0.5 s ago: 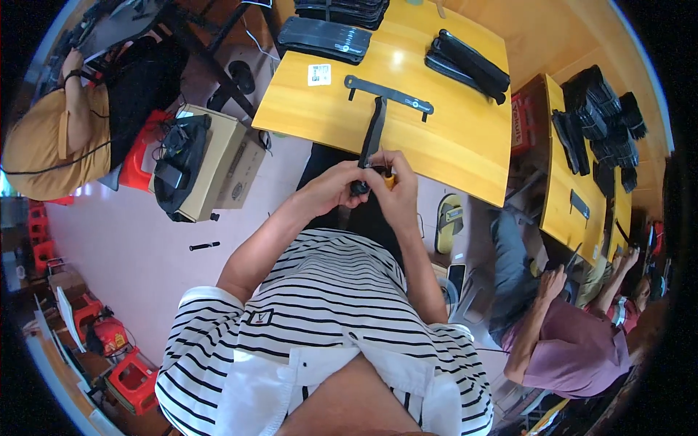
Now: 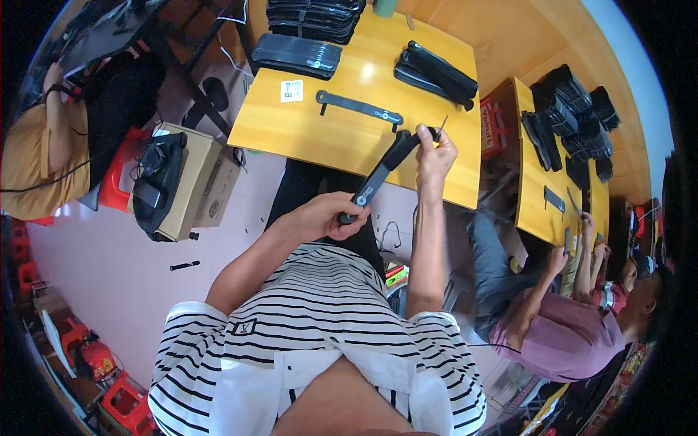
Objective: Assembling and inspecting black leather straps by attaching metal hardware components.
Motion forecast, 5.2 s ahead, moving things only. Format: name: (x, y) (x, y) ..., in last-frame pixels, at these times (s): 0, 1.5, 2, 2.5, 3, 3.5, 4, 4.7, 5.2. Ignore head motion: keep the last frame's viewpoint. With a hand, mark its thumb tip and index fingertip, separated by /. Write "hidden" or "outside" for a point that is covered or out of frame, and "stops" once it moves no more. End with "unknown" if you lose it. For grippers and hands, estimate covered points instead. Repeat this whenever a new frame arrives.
black strap with white logo: (405, 148) (421, 176) (374, 179) (348, 162) (360, 123) (360, 115) stops
black strap with white logo: (377, 177) (278, 114) (276, 106) stops
small orange-handled screwdriver: (438, 132) (492, 171) (420, 172) (416, 172) (422, 140) (417, 131) stops
left hand: (363, 207)/(358, 217) (272, 142)/(257, 146) (327, 146)/(324, 127) (306, 157)/(309, 159) (317, 106)/(317, 108) (318, 101)/(316, 103) stops
right hand: (421, 126)/(419, 130) (463, 172)/(475, 163) (390, 175)/(398, 157) (399, 163)/(399, 162) (405, 135)/(408, 136) (400, 129)/(401, 130) stops

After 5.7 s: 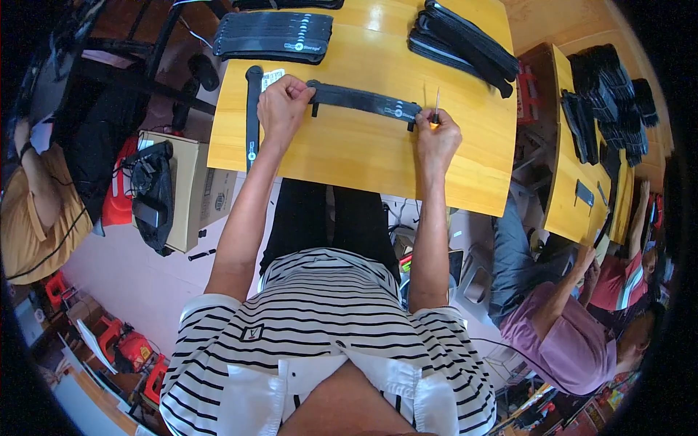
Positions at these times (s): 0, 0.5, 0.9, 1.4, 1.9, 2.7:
black strap with white logo: (252, 116) (252, 116) (252, 116) (252, 116) (248, 122) (275, 149)
small orange-handled screwdriver: (435, 117) (438, 116) (408, 126) (415, 128) (429, 168) (350, 205)
left hand: (311, 89)/(303, 90) (304, 85)/(299, 87) (343, 125)/(336, 86) (339, 128)/(326, 87) (251, 151)/(236, 139) (309, 180)/(317, 172)
right hand: (422, 116)/(426, 116) (427, 116)/(428, 115) (404, 127)/(413, 110) (410, 127)/(417, 112) (423, 166)/(427, 156) (330, 196)/(329, 183)

